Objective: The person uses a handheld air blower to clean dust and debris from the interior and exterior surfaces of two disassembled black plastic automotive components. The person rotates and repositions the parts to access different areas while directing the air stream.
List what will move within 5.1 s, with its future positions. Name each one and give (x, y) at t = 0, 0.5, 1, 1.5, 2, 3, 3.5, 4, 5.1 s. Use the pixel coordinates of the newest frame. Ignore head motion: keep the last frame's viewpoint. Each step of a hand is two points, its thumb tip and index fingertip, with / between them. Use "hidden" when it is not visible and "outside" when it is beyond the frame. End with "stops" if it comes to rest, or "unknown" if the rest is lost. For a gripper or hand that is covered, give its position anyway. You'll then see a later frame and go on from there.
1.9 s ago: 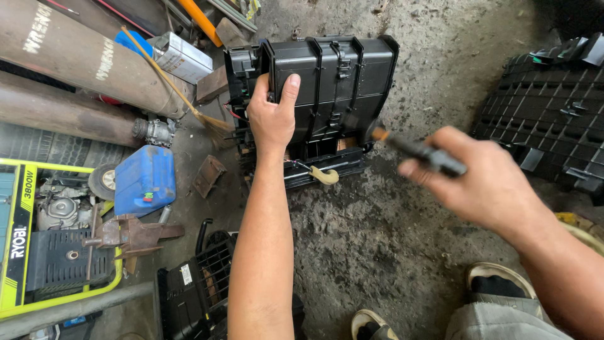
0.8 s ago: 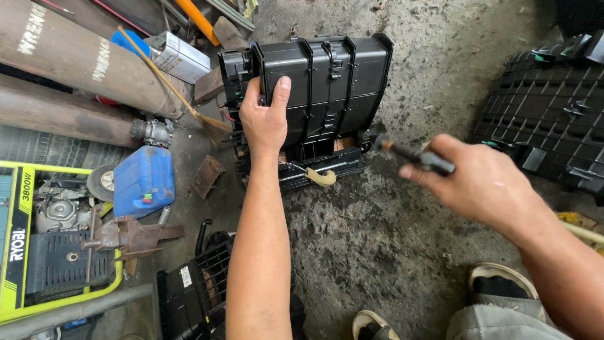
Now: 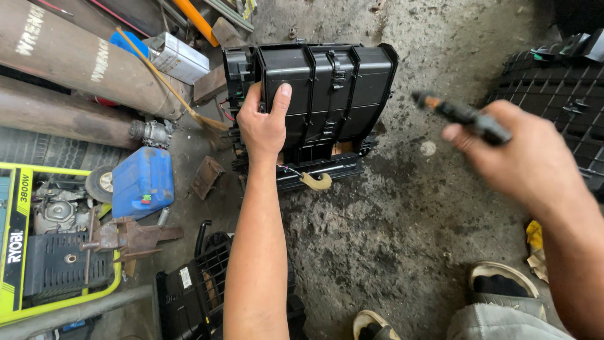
black plastic HVAC housing with foam-wrapped tube: (310, 115) (311, 115) (322, 104) (304, 100) (299, 96) (291, 100) (286, 103) (287, 102) (293, 104)
black air blow gun with orange nozzle: (461, 114) (451, 125) (408, 107) (391, 140) (393, 140) (405, 133) (399, 145) (397, 153) (359, 196)
left hand: (286, 87)/(279, 83) (288, 87)/(281, 84) (293, 85)/(291, 93) (283, 77)/(268, 74) (277, 68)/(260, 66) (255, 73)/(241, 71) (247, 76)/(232, 76) (250, 76)/(235, 77) (262, 66)/(243, 79)
right hand: (446, 140)/(482, 147) (436, 148)/(466, 145) (401, 136)/(427, 134) (382, 149)/(399, 153) (384, 151)/(396, 155) (398, 143)/(417, 152) (392, 156)/(414, 164) (390, 162)/(414, 163) (354, 211)/(380, 211)

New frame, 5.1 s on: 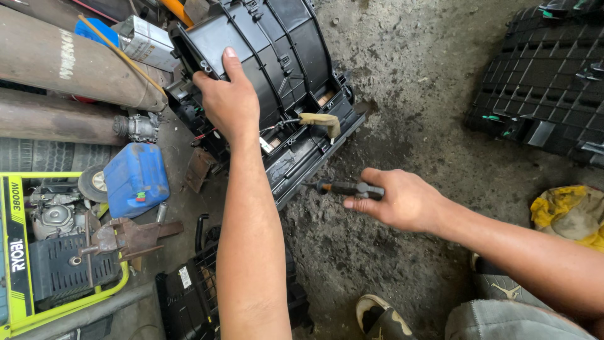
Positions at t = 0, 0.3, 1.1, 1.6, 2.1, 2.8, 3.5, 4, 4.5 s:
black plastic HVAC housing with foam-wrapped tube: (271, 91) (270, 90) (258, 101) stops
black air blow gun with orange nozzle: (349, 190) (343, 198) (383, 137) (380, 143) (371, 153) (370, 153) (346, 194) (367, 165) (383, 142)
left hand: (227, 52)/(211, 68) (231, 49)/(211, 68) (209, 65)/(197, 83) (206, 70)/(194, 87) (213, 67)/(203, 86) (210, 71)/(197, 89) (214, 72)/(200, 90) (213, 74)/(200, 91) (209, 72)/(197, 88)
right hand: (345, 207)/(373, 204) (337, 218)/(361, 208) (376, 152)/(402, 157) (373, 159)/(397, 159) (364, 170)/(391, 170) (361, 169)/(385, 171) (342, 212)/(359, 205) (359, 178)/(385, 182) (377, 152)/(405, 155)

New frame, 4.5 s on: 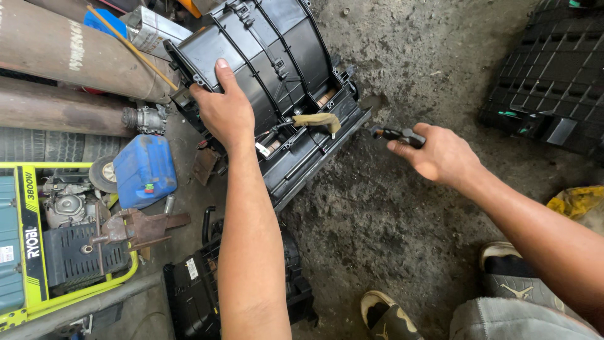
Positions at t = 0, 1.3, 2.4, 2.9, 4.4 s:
black plastic HVAC housing with foam-wrapped tube: (269, 94) (274, 91) (273, 92) (276, 90) (280, 88)
black air blow gun with orange nozzle: (396, 136) (402, 127) (394, 128) (386, 131) (387, 121)
left hand: (220, 61)/(208, 78) (232, 63)/(214, 65) (232, 66)/(216, 68) (239, 69)/(222, 69) (240, 72)/(223, 69)
right hand: (389, 147)/(419, 150) (394, 143)/(410, 149) (388, 143)/(407, 152) (377, 147)/(397, 156) (376, 134)/(402, 137)

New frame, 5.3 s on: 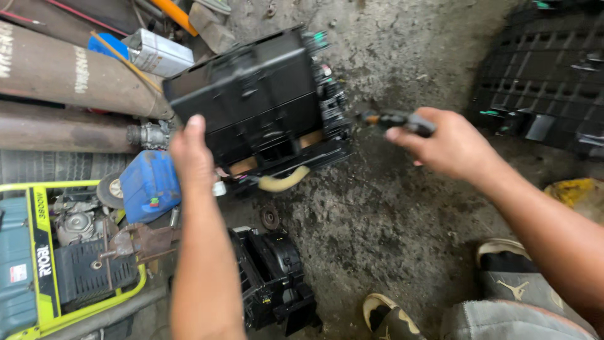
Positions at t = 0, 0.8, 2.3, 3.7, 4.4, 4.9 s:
black plastic HVAC housing with foam-wrapped tube: (262, 111) (249, 128) (255, 132) (250, 132) (259, 136) (257, 135)
black air blow gun with orange nozzle: (398, 121) (375, 130) (378, 139) (292, 133) (319, 166) (310, 137)
left hand: (195, 115)/(197, 109) (166, 144)/(159, 141) (176, 154)/(170, 148) (197, 135)/(214, 131) (229, 128)/(230, 128) (232, 127)/(231, 129)
right hand: (390, 136)/(413, 147) (367, 142)/(384, 148) (371, 154)/(391, 164) (283, 149)/(308, 152) (313, 178)/(336, 175) (304, 152)/(327, 156)

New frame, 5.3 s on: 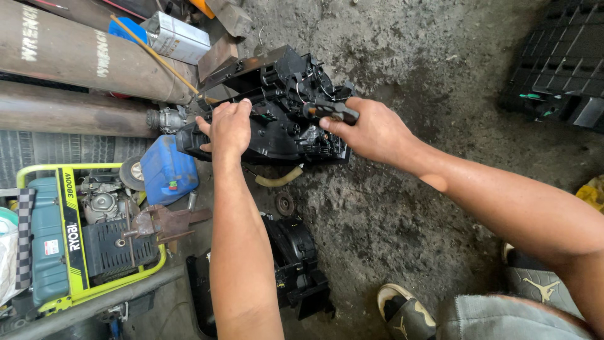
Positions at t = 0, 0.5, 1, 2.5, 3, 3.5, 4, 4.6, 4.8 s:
black air blow gun with orange nozzle: (330, 111) (342, 139) (352, 144) (379, 136) (379, 129) (373, 133) (374, 122) (374, 127) (373, 119)
right hand: (322, 126)/(347, 130) (335, 151)/(357, 152) (347, 156)/(370, 162) (371, 146)/(397, 154) (370, 138)/(393, 145) (364, 144)/(387, 147) (365, 132)/(386, 138) (366, 138)/(386, 145) (363, 130)/(385, 137)

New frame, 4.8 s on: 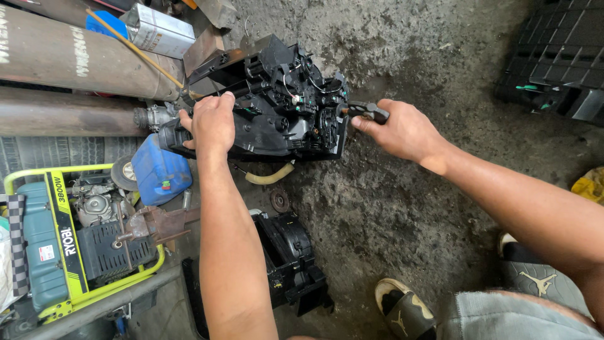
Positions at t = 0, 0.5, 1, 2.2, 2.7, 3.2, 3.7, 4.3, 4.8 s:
black plastic HVAC housing with foam-wrapped tube: (259, 102) (257, 104) (257, 104) (249, 113) (239, 123) (238, 124) (245, 121) (253, 118) (255, 119)
black air blow gun with orange nozzle: (364, 111) (353, 110) (344, 103) (322, 96) (303, 98) (304, 96) (319, 78) (314, 69) (303, 56)
left hand: (229, 94)/(230, 98) (227, 96)/(231, 102) (228, 97)/(231, 103) (231, 109)/(236, 113) (237, 120)/(244, 121) (238, 125)/(245, 123) (239, 129)/(245, 127) (241, 132)/(245, 130) (241, 133)/(244, 133)
right hand: (355, 123)/(378, 129) (345, 124)/(367, 129) (334, 118)/(357, 120) (310, 116)/(346, 114) (296, 118)/(332, 108) (297, 116)/(335, 109) (308, 97)/(345, 90) (304, 86)/(340, 89) (295, 73)/(322, 80)

